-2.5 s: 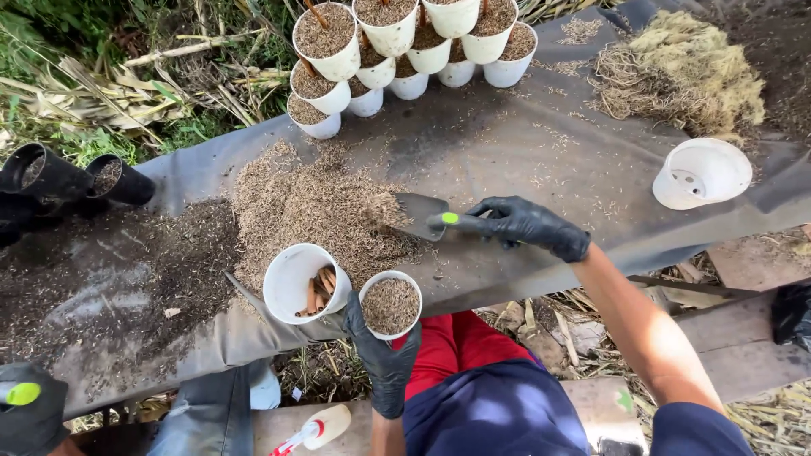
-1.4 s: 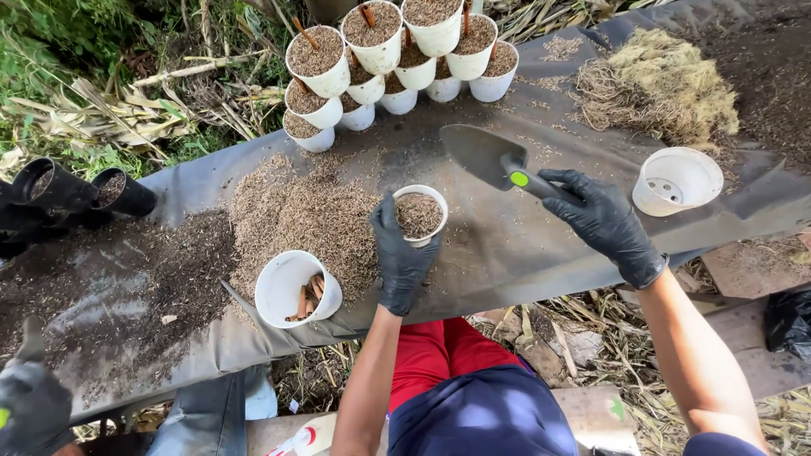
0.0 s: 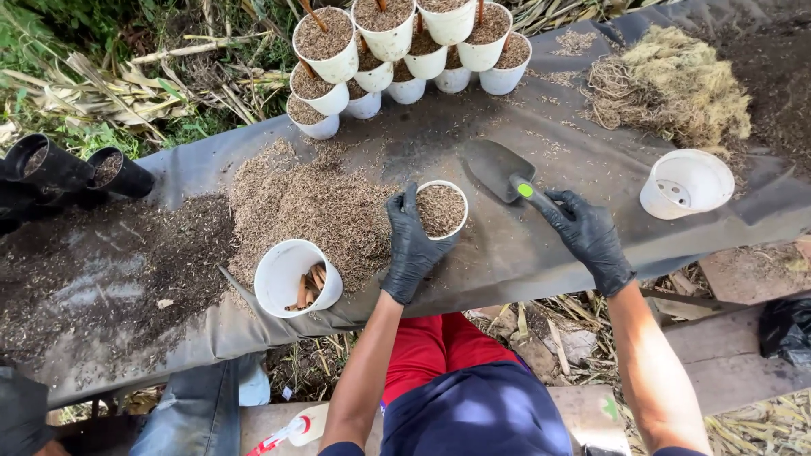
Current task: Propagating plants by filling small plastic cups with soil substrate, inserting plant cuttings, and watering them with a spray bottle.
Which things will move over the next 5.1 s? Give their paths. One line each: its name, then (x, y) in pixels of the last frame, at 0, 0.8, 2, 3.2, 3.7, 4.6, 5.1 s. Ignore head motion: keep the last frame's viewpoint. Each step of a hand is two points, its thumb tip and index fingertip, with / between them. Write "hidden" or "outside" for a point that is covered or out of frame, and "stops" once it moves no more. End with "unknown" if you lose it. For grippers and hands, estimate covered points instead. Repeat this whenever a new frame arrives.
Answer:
short brown plant cutting: hidden hidden (300, 285) (438, 193) (449, 188) (451, 195) (445, 196)
left hand: (457, 233)/(406, 182) (446, 266)/(378, 218) (296, 299)/(287, 273) (452, 192)/(457, 174) (442, 195)/(432, 160) (460, 227)/(418, 179) (460, 228)/(417, 182)
right hand: (537, 199)/(544, 189) (543, 205)/(558, 190) (543, 204)/(556, 191) (492, 203)/(494, 190) (442, 198)/(451, 189) (445, 195)/(447, 193) (441, 202)/(445, 197)

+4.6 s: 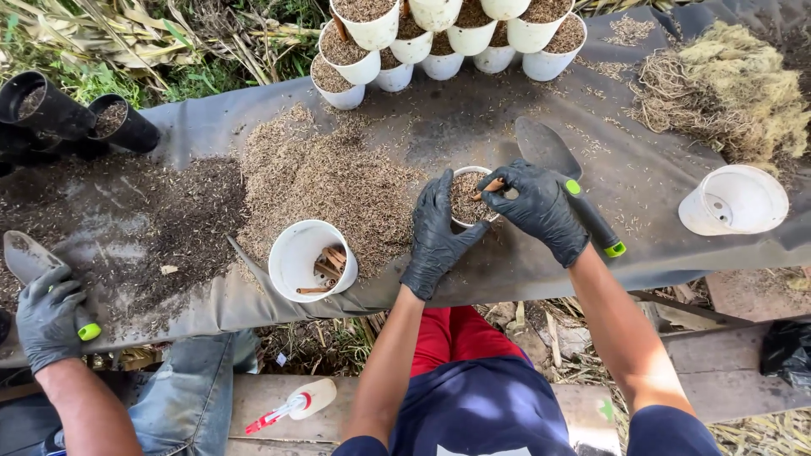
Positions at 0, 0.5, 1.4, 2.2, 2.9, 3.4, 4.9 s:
short brown plant cutting: (489, 189) (479, 188) hidden (472, 192) stops
right hand: (481, 188)/(484, 186) (472, 193)/(477, 188) (461, 195)/(474, 188) (470, 199)/(473, 189) (473, 198)/(472, 163) (488, 228)/(488, 209) (481, 228)/(482, 192)

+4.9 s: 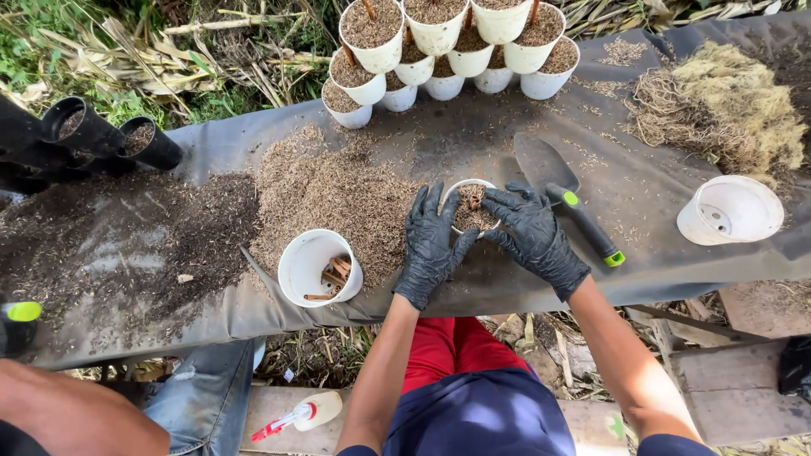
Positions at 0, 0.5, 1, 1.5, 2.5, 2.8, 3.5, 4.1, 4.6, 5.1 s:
small white plastic cup of substrate: (471, 209) (476, 209) (434, 272) (416, 292) (463, 210) stops
garden trowel with black and green handle: (568, 196) (568, 196) (528, 194) (438, 198) (546, 187) (550, 185) (549, 186) (544, 183) (538, 184) (539, 191)
short brown plant cutting: (475, 201) (475, 201) (435, 269) (415, 285) (449, 220) (460, 200) stops
left hand: (476, 228)/(457, 191) (494, 234)/(454, 178) (459, 296)/(408, 249) (438, 308)/(388, 268) (474, 232)/(431, 183) (472, 232)/(435, 181) (473, 235)/(438, 176) (472, 236)/(447, 181) (481, 230)/(437, 179) (484, 229)/(435, 179)
right hand: (481, 238)/(481, 204) (561, 227)/(573, 198) (555, 205)/(547, 184) (458, 206)/(455, 186) (582, 196)/(574, 172) (587, 203)/(579, 184) (591, 199)/(582, 185) (585, 189)/(579, 180) (571, 188)/(576, 188) (584, 200)/(571, 191)

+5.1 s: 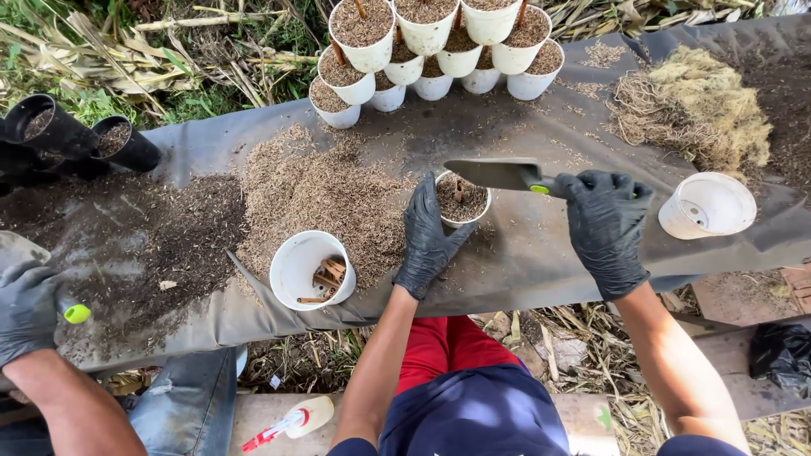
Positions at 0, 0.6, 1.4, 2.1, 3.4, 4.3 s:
small white plastic cup of substrate: (461, 200) (458, 207) (454, 233) (454, 206) stops
garden trowel with black and green handle: (532, 184) (538, 160) (468, 171) (541, 175) stops
short brown plant cutting: (457, 191) (457, 191) (448, 225) hidden (450, 202) (450, 202)
left hand: (479, 222)/(430, 173) (475, 227)/(427, 177) (461, 258)/(429, 208) (464, 223)/(427, 185) (474, 218)/(424, 175) (474, 234)/(430, 177)
right hand: (576, 193)/(564, 183) (568, 173)/(563, 156) (490, 182)/(487, 164) (575, 181)/(568, 162) (584, 193)/(562, 176) (579, 191)/(568, 171)

